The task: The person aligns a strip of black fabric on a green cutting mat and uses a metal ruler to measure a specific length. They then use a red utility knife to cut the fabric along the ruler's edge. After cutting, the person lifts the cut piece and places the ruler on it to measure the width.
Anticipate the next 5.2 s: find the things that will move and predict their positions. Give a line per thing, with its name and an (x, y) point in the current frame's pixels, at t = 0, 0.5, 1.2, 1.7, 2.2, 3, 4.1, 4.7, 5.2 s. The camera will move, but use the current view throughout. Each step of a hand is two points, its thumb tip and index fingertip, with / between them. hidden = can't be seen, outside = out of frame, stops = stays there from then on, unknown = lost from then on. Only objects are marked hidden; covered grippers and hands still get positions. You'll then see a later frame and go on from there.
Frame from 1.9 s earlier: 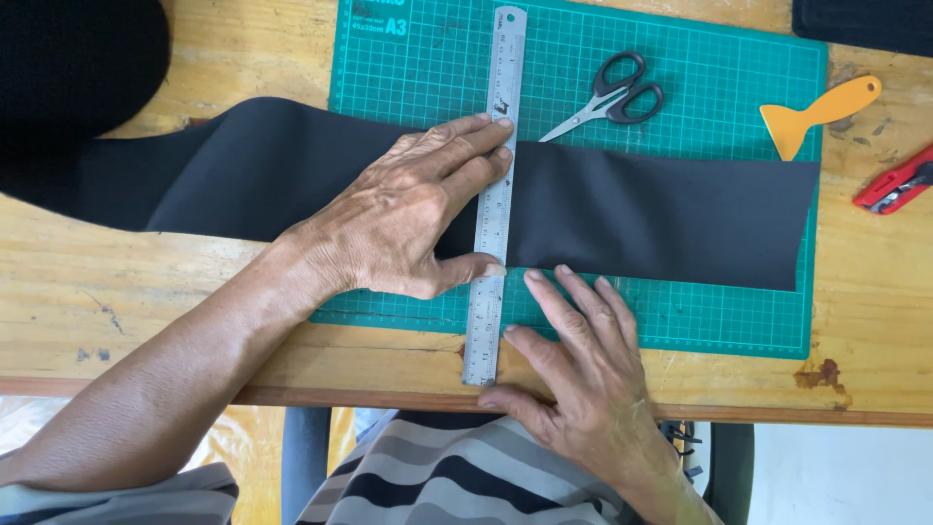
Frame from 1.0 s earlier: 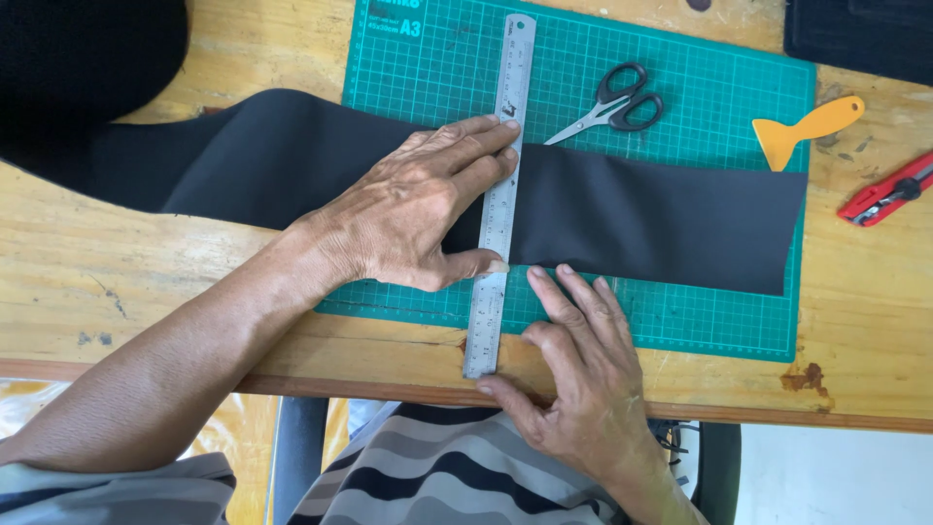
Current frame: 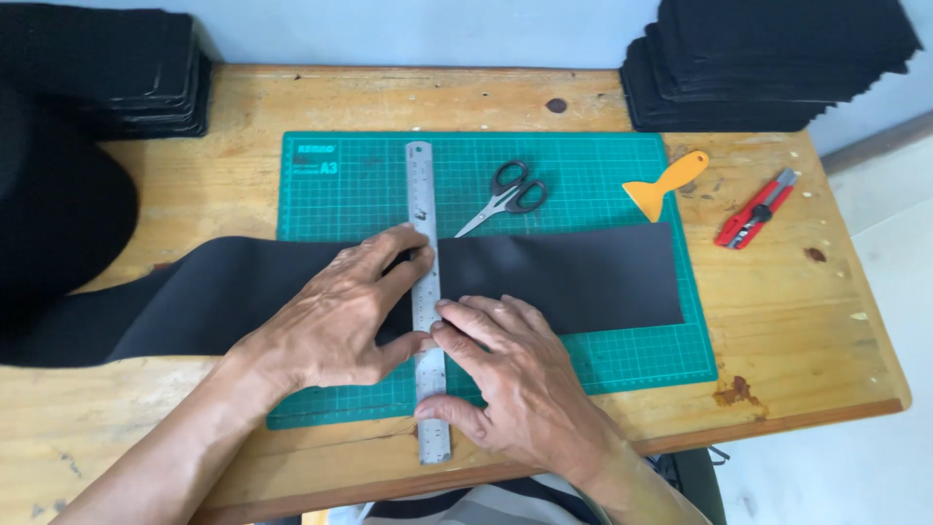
red utility knife: (757, 210) (757, 210) (771, 230) (546, 222) (538, 144) (451, 285) (449, 322) (454, 336) (460, 360)
left hand: (432, 340)/(432, 259) (429, 342)/(426, 271) (432, 343)/(429, 275) (434, 347)/(420, 284) (420, 336)/(428, 273) (433, 344)/(417, 288) stops
right hand: (413, 409)/(432, 329) (720, 206)/(708, 200) (746, 216)/(778, 199) (517, 251)/(543, 207) (512, 166)/(541, 121) (438, 322)/(455, 257) (445, 386)/(447, 295) (453, 408)/(450, 314) (455, 445)/(454, 351)

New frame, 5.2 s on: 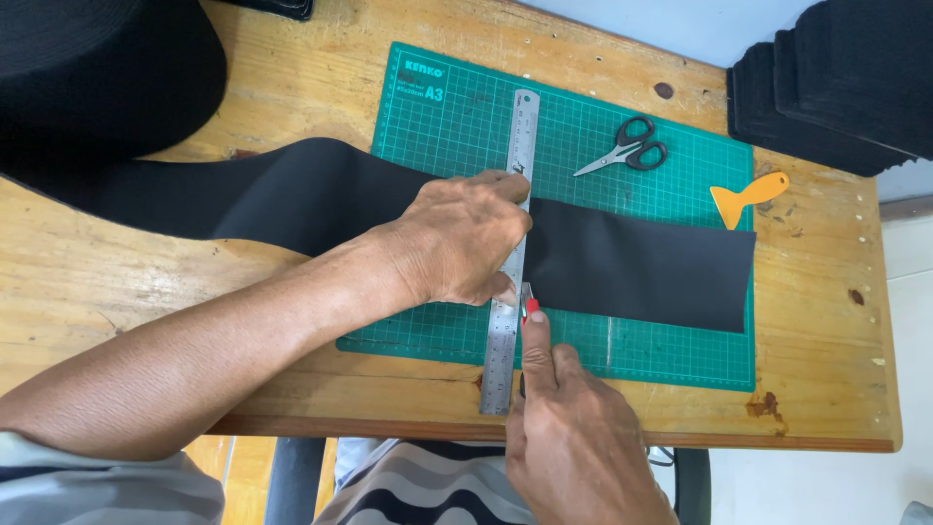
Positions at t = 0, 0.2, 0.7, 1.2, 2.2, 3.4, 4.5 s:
red utility knife: (529, 321) (529, 328) (565, 349) (553, 241) (537, 251) (534, 324) (555, 247)
right hand: (516, 401)/(535, 310) (516, 416)/(534, 320) (562, 408)/(578, 303) (553, 279)/(563, 200) (535, 306)/(540, 216) (528, 403)/(532, 305) (551, 281)/(559, 201)

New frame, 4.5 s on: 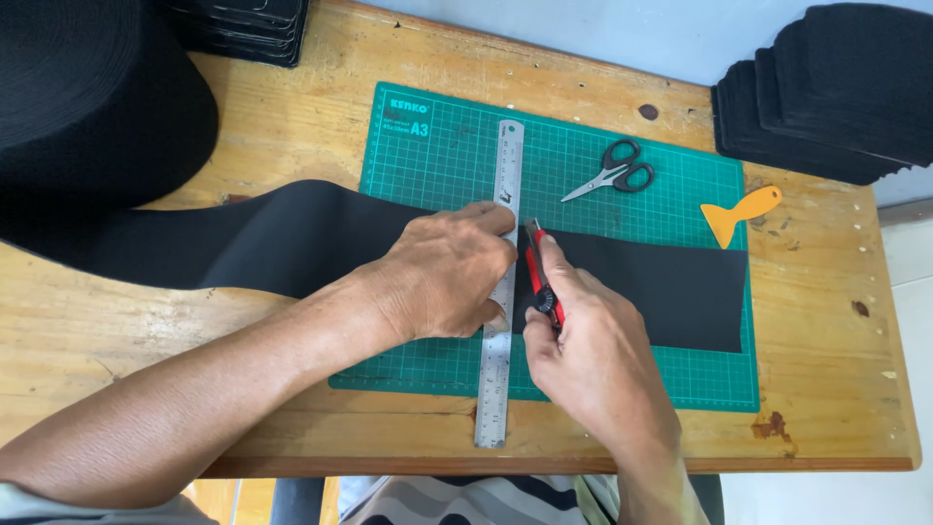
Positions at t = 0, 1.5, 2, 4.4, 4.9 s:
metal ruler: (501, 279) (506, 279) (492, 277) (508, 198) (508, 198)
red utility knife: (541, 279) (533, 391) (806, 285) hidden (837, 322)
rectangular black fabric piece: (634, 290) (634, 290) (622, 295) hidden (691, 284)
long black fabric strip on a roll: (270, 239) (270, 239) (270, 239) (276, 163) (278, 122)
left hand: (494, 325)/(489, 280) (494, 329)/(488, 283) (493, 329)/(486, 277) (266, 64)/(231, 74) (248, 28)/outside
right hand: (538, 313)/(543, 233) (534, 475)/(533, 370) (748, 289)/(777, 302) unknown

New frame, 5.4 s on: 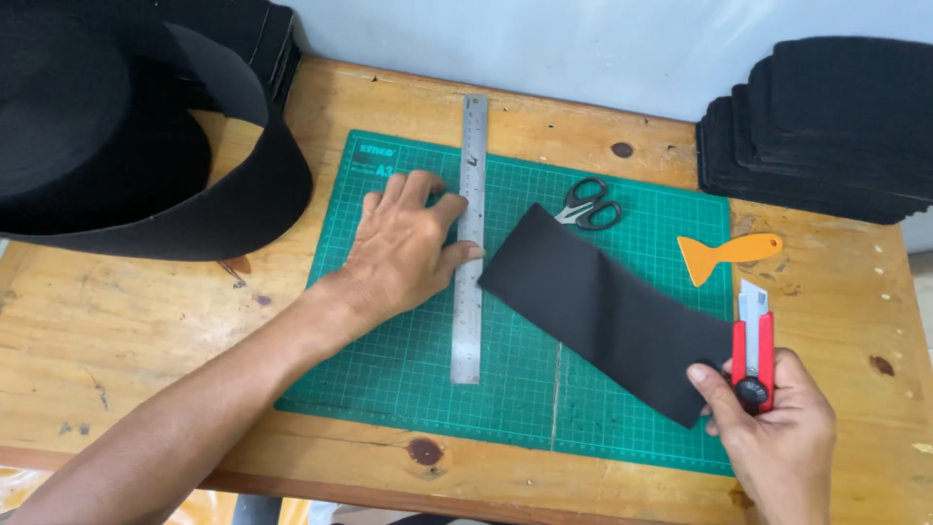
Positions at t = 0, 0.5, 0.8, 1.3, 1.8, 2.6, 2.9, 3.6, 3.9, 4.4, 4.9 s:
metal ruler: (471, 236) (455, 207) (445, 214) (447, 222) (424, 198) (440, 228) (455, 267) (481, 247) (469, 229) (481, 226) (489, 238)
red utility knife: (752, 354) (734, 331) (774, 315) (802, 337) stops
rectangular black fabric piece: (608, 314) (570, 293) (570, 293) (573, 295) (529, 290) (535, 302) (552, 236) stops
black-handled scissors: (582, 209) (582, 209) (582, 209) (582, 209) (587, 205) (662, 202) stops
left hand: (472, 252)/(458, 211) (450, 218)/(446, 186) (450, 223)/(441, 181) (456, 230)/(437, 183) (424, 196)/(420, 159) (442, 221)/(457, 210) (452, 260)/(474, 255) (476, 244)/(488, 249) (469, 217)/(464, 166) (492, 235)/(465, 186) (524, 266)/(536, 248)
right hand: (698, 367)/(725, 374) (720, 352)/(727, 332) (769, 335)/(787, 298) (625, 357)/(635, 293) (604, 229)/(605, 200) (561, 233)/(569, 226) (598, 201)/(601, 203) (597, 308)/(621, 265) (592, 323)/(595, 298) (572, 319)/(587, 327) (575, 309)/(589, 315)

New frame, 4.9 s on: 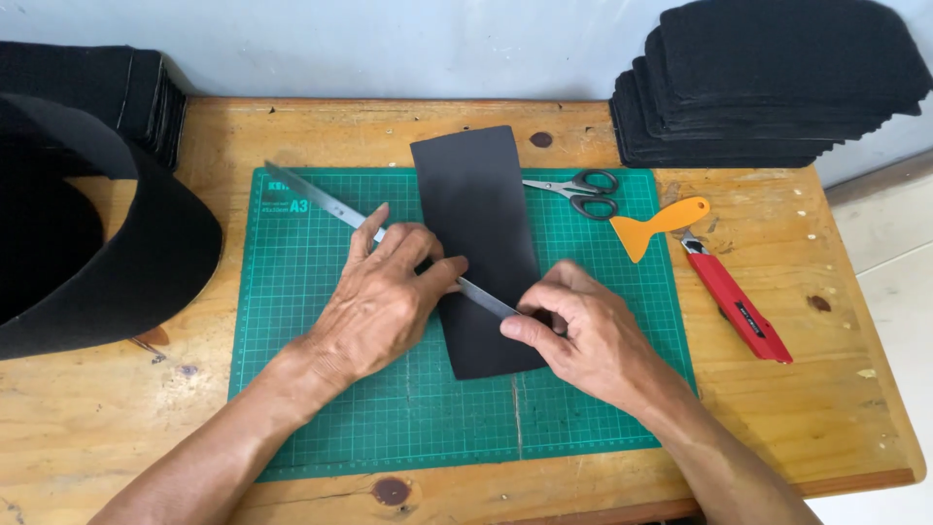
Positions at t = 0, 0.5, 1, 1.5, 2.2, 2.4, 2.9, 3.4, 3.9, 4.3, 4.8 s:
metal ruler: (415, 260) (360, 281) (362, 275) (361, 254) (392, 299) (384, 295) (403, 334) stops
rectangular black fabric piece: (481, 251) (468, 262) (522, 215) (569, 196) (513, 223) (513, 223) (517, 214) (516, 221) (522, 214) stops
left hand: (452, 284)/(460, 263) (431, 282)/(432, 286) (427, 258)/(439, 249) (411, 239)/(422, 213) (466, 296)/(494, 271) (465, 295)/(491, 270) (457, 316)/(502, 293) (471, 321)/(493, 291) (460, 335)/(484, 303) (458, 340)/(484, 311) (466, 343)/(486, 309)
right hand: (512, 317)/(528, 319) (527, 270)/(531, 258) (571, 238)/(574, 218) (612, 222)/(633, 194) (566, 263)/(551, 240) (577, 292)/(561, 259) (578, 282)/(561, 262) (574, 306)/(557, 285) (562, 313)/(556, 298) (565, 315)/(560, 301) (571, 312)/(561, 299)

